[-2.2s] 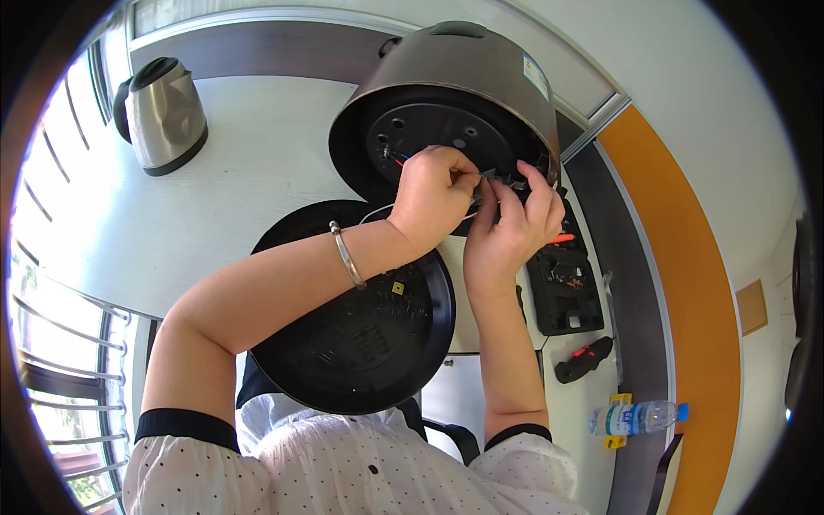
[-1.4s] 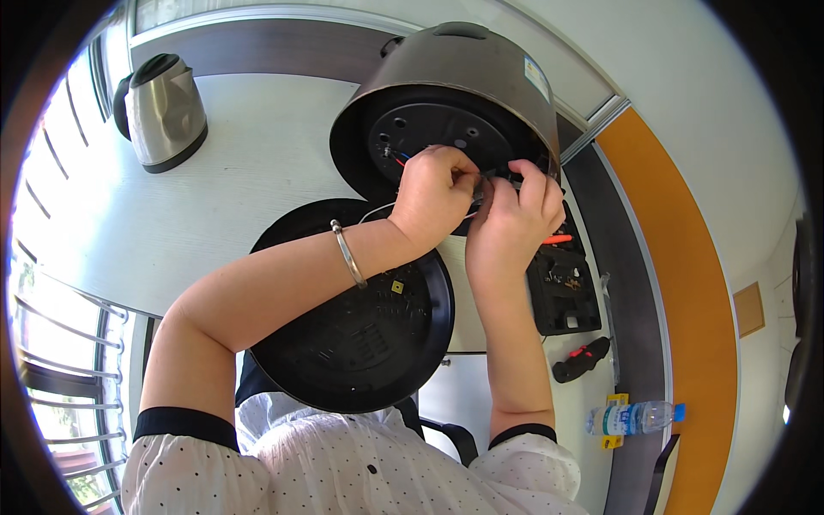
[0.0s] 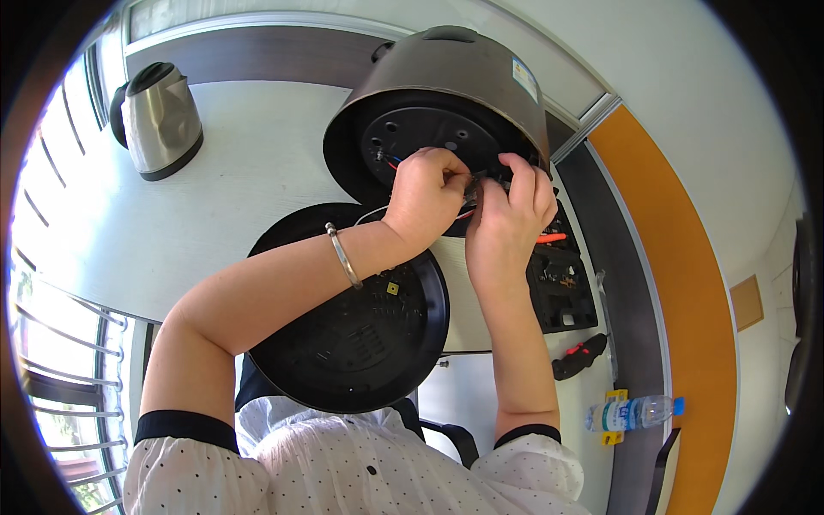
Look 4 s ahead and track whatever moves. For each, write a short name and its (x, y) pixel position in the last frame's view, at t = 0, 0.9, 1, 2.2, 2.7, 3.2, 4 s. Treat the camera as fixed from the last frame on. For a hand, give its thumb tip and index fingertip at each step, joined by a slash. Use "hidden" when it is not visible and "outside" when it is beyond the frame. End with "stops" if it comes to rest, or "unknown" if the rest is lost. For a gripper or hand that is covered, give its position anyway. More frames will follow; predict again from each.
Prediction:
metal switch assembly with wires: (475, 188) hidden hidden (458, 184) (460, 186) (455, 182) (465, 185)
left hand: (459, 176)/(461, 173) (442, 175)/(447, 174) (446, 175)/(450, 174) (447, 171)/(446, 171) (448, 169)/(445, 170) (445, 165)/(441, 165) (454, 173)/(453, 172)
right hand: (482, 196)/(487, 184) (469, 187)/(479, 181) (472, 188)/(483, 184) (602, 272)/(600, 267) (561, 279)/(560, 276) (599, 342)/(597, 332) (578, 363)/(576, 344)

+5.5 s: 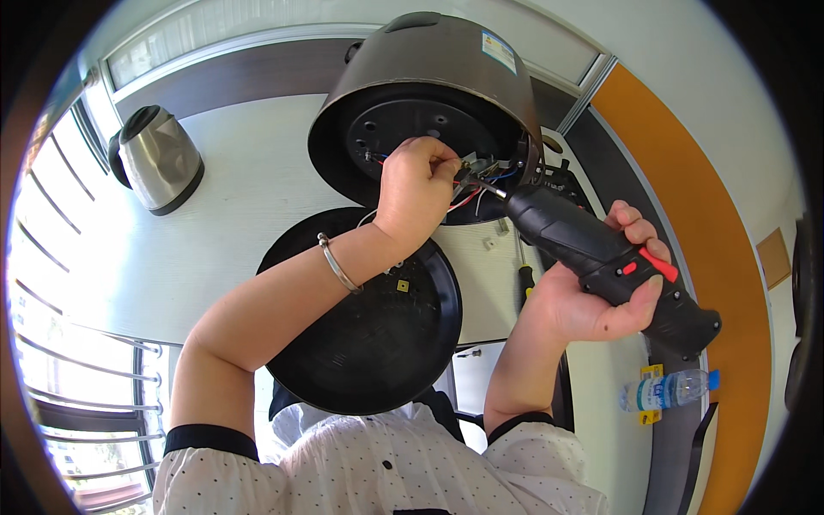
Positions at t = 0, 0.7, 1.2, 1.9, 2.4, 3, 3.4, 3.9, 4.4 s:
black and red cordless screwdriver: (605, 264) (601, 257) (597, 257) (595, 251) (599, 248) stops
right hand: (648, 288)/(650, 238) (625, 270)/(631, 227) (624, 269)/(628, 230) (622, 261)/(629, 224) (622, 251)/(635, 223) (629, 255)/(630, 218) (632, 252)/(646, 212) (629, 247)/(639, 226) (625, 256)/(636, 227)

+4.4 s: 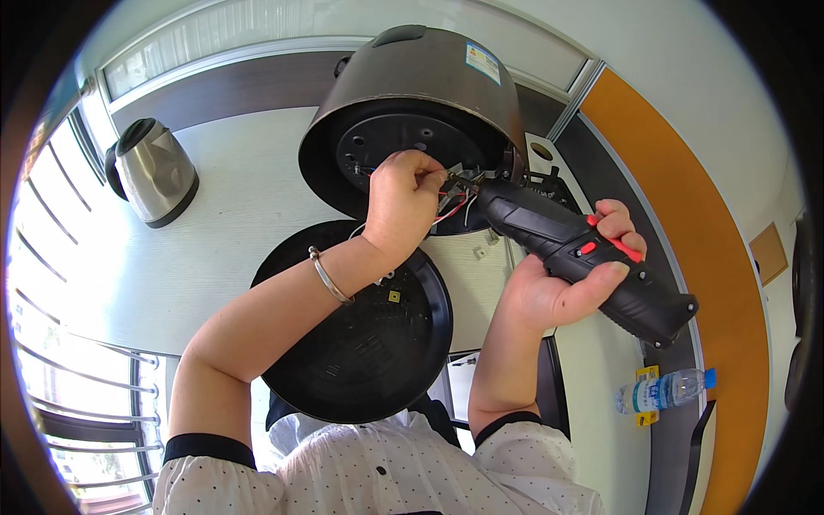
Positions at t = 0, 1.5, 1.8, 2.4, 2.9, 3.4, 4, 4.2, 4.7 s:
black and red cordless screwdriver: (579, 254) (571, 258) (574, 256) (582, 270) (610, 294) (681, 290) (641, 303) stops
right hand: (610, 262)/(622, 232) (603, 250)/(625, 235) (600, 255)/(624, 241) (617, 276)/(627, 257) (651, 316)/(666, 285) (665, 249)/(692, 247) (630, 301)/(650, 295) (632, 304)/(650, 302) (625, 303)/(643, 309)

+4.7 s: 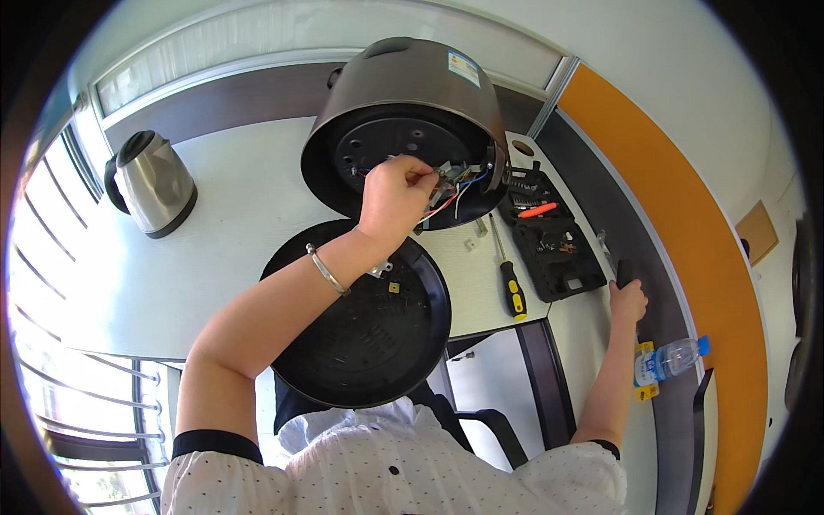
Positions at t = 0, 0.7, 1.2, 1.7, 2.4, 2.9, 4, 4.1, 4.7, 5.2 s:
black and red cordless screwdriver: (626, 277) (623, 299) (619, 317) stops
yellow and black screwdriver: (509, 274) (509, 274) (509, 274) (509, 274) (505, 281) (501, 286) (561, 236) stops
metal switch assembly with wires: (447, 178) (433, 181) (430, 179) (424, 180) (430, 181) (433, 181) (443, 179) (443, 178) (444, 178) (435, 180)
left hand: (432, 180)/(429, 178) (422, 175)/(420, 174) (420, 173)/(416, 171) (413, 175)/(408, 173) (420, 181)/(415, 177) (420, 182)/(416, 179) (430, 181)/(425, 177) (429, 181)/(425, 178) (426, 179)/(423, 176) (422, 182)/(419, 179)
right hand: (613, 284)/(632, 289) (612, 275)/(622, 268) (552, 266)/(548, 257) (546, 241)/(547, 236) (518, 295)/(500, 291) (514, 304)/(498, 296) (567, 247)/(591, 231) (567, 246)/(590, 229) (555, 247)/(581, 230) (557, 252)/(577, 234)

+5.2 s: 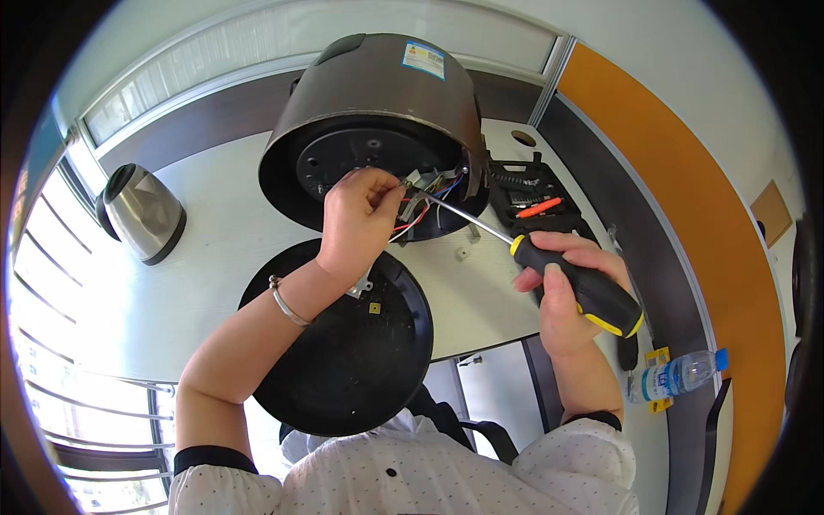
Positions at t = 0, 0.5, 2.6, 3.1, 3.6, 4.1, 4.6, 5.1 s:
yellow and black screwdriver: (547, 260) (543, 258) (505, 276) (500, 295) (522, 273) (541, 259) (524, 273) (530, 267)
metal switch assembly with wires: (413, 188) (417, 187) (410, 187) (417, 186) (413, 184) (388, 185) stops
left hand: (399, 192)/(396, 189) (401, 191)/(398, 189) (391, 188)/(386, 183) (399, 185)/(396, 180) (392, 198)/(388, 178) (460, 247)/(474, 207) (459, 249)/(467, 220) (460, 249)/(467, 215)
right hand: (546, 275)/(571, 251) (535, 278)/(573, 256) (483, 282)/(519, 266) (461, 288)/(485, 266) (465, 272)/(508, 248) (485, 263)/(526, 232) (539, 321)/(557, 301) (541, 333)/(566, 286)

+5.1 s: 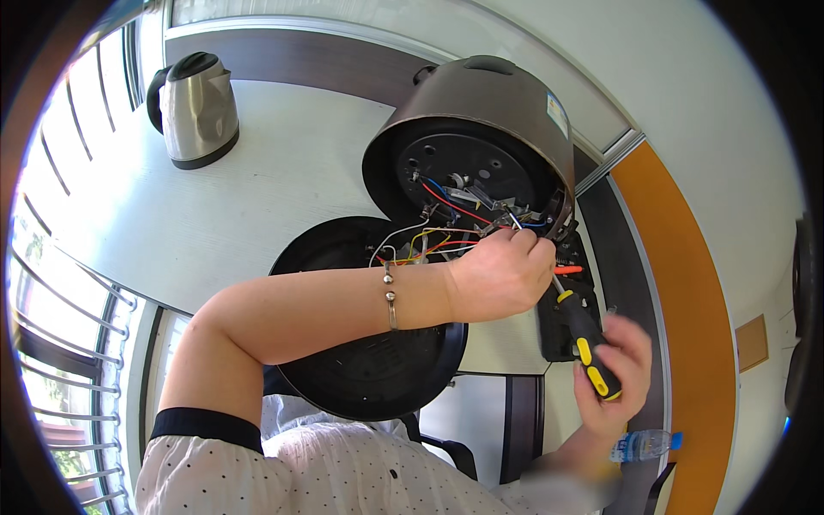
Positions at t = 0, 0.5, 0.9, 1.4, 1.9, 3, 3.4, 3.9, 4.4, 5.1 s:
yellow and black screwdriver: (577, 317) (591, 306) (594, 303) (594, 306) (594, 305) (596, 316) (589, 317) (579, 319) (584, 318) (593, 315)
left hand: (522, 282)/(541, 258) (495, 218)/(501, 192) (492, 210)/(490, 204) (495, 208)/(492, 205) (496, 208)/(494, 205) (502, 215)/(499, 212) (502, 213)/(499, 211) (501, 212)/(497, 209) (495, 209)/(494, 206) (492, 208)/(495, 206)
right hand: (569, 370)/(608, 339) (597, 347)/(621, 333) (604, 346)/(627, 329) (601, 337)/(625, 322) (603, 334)/(622, 324) (617, 320)/(609, 322) (603, 335)/(605, 325) (580, 331)/(574, 318) (588, 328)/(580, 314) (598, 328)/(589, 310)

